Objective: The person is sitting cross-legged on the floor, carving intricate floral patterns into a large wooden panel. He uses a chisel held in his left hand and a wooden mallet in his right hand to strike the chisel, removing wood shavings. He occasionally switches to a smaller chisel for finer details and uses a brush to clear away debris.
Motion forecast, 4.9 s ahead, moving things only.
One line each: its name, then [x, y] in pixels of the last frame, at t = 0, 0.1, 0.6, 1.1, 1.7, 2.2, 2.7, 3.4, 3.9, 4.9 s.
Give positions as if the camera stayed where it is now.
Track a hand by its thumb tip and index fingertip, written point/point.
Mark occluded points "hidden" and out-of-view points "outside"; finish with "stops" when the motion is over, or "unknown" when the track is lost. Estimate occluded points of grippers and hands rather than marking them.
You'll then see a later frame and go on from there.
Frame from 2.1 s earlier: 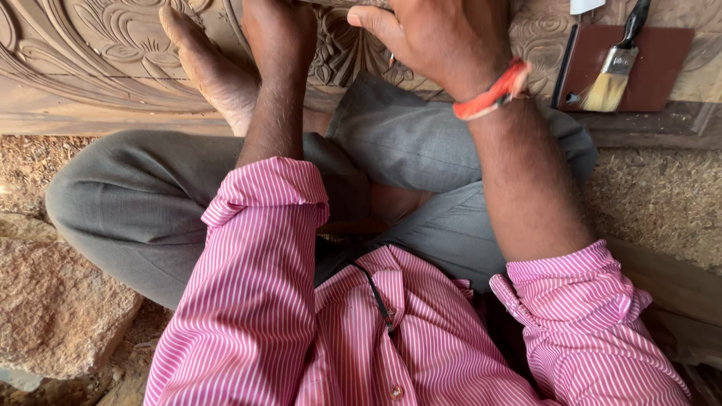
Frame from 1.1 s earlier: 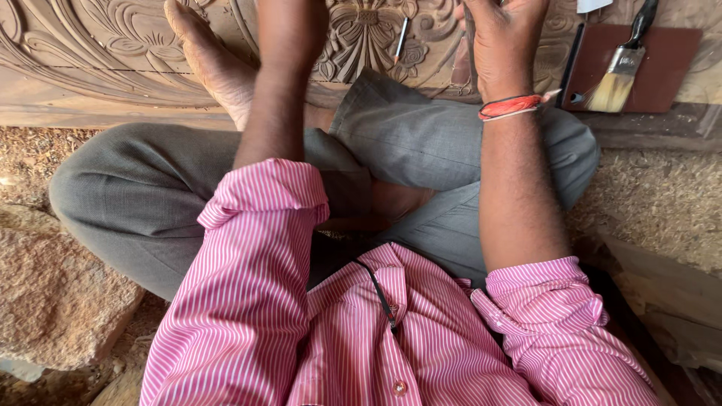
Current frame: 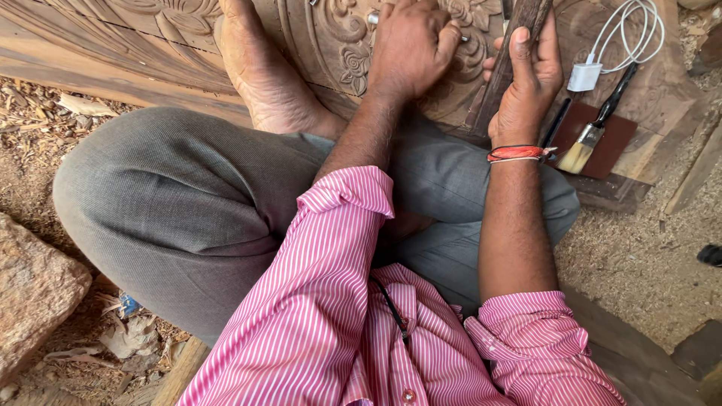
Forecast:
long wooden mallet stick: [509, 59] [509, 60] [502, 64] [459, 75] [463, 71] [540, 82] [566, 100] [576, 67] stops
wide silver chisel: [376, 18] [376, 17] [375, 16] [373, 20] [373, 20] [374, 7] [281, 5] outside hidden hidden
yellow and green sandpaper piece: hidden hidden hidden [530, 64] [530, 64] [530, 64] [530, 64] [526, 65] [509, 48] [377, 19]
left hand: [456, 24]/[445, 26] [456, 23]/[445, 24] [450, 23]/[448, 15] [444, 20]/[442, 15] [443, 20]/[441, 17] [444, 34]/[433, 22] outside [355, 1]/outside outside outside
right hand: [520, 33]/outside [521, 32]/outside [516, 31]/outside [434, 106]/[485, 77] [440, 114]/[498, 88] [513, 92]/[570, 69] [549, 94]/[622, 75] [518, 79]/[551, 67] [504, 55]/[508, 54] [380, 19]/[392, 11]

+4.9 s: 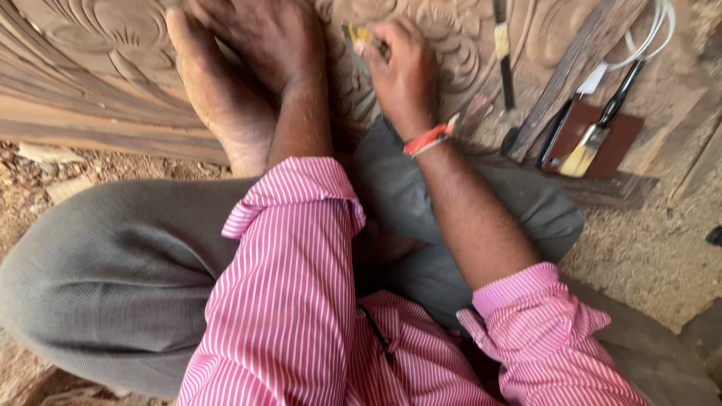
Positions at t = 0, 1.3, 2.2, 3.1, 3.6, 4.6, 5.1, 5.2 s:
yellow and green sandpaper piece: [357, 41] [372, 24] [353, 35] [350, 51] [385, 31] outside stops
reddish-brown sandpaper scrap: [476, 112] [476, 112] [476, 112] [476, 112] hidden hidden hidden [336, 24]
left hand: [174, 5]/outside [190, 17]/outside [181, 11]/outside [177, 11]/outside [177, 24]/outside outside outside outside
right hand: [360, 46]/[373, 36] [370, 26]/[392, 26] [356, 42]/[380, 43] [357, 56]/[373, 59] outside/[479, 6] [372, 57]/[371, 48] [340, 60]/[335, 45] [345, 45]/[338, 32]

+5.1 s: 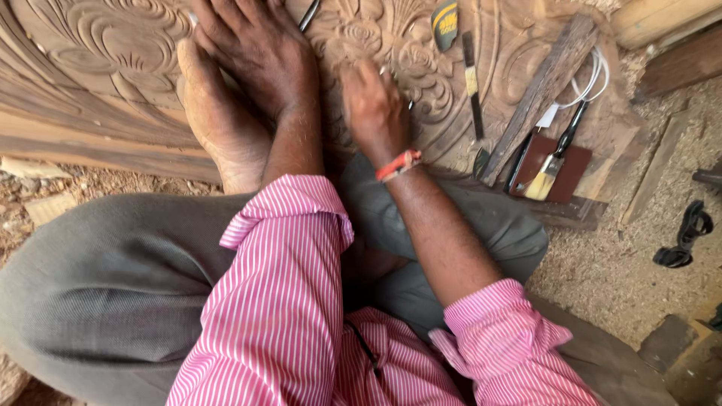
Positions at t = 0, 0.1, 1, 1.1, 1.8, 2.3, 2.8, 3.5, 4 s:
long wooden mallet stick: [539, 99] [539, 99] [539, 99] [539, 99] [539, 99] [539, 99] [539, 99] [578, 116] [581, 125]
wide silver chisel: [193, 18] [193, 18] [193, 18] [193, 18] [193, 18] [193, 18] [193, 18] outside outside
reddish-brown sandpaper scrap: hidden [342, 49] hidden hidden hidden hidden hidden [434, 108] [434, 108]
left hand: [255, 8]/[218, 1] [255, 13]/[218, 5] [256, 13]/[217, 5] [254, 12]/[215, 3] [232, 35]/[228, 13] [193, 42]/outside [235, 7]/outside outside [312, 0]/outside
right hand: [347, 81]/[342, 68] [352, 69]/[346, 56] [369, 64]/[364, 66] [366, 82]/[361, 79] [371, 65]/[367, 72] [378, 58]/[371, 64] [423, 75]/[423, 67] [517, 129]/[551, 120] [552, 107]/[556, 97]

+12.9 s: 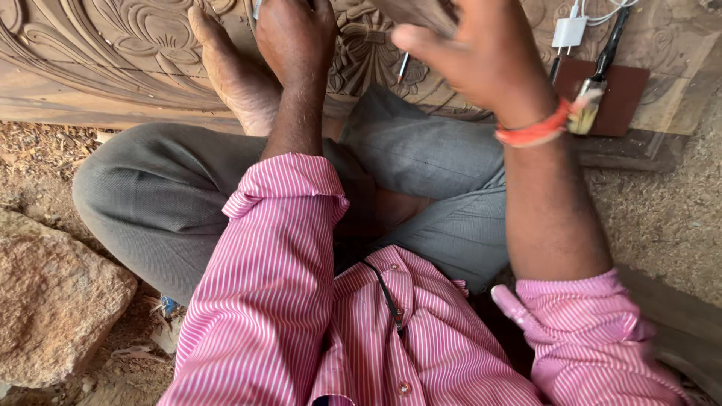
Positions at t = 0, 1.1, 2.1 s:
wide silver chisel: [257, 9] outside outside
left hand: outside/[306, 13] outside [366, 89]/[381, 76]

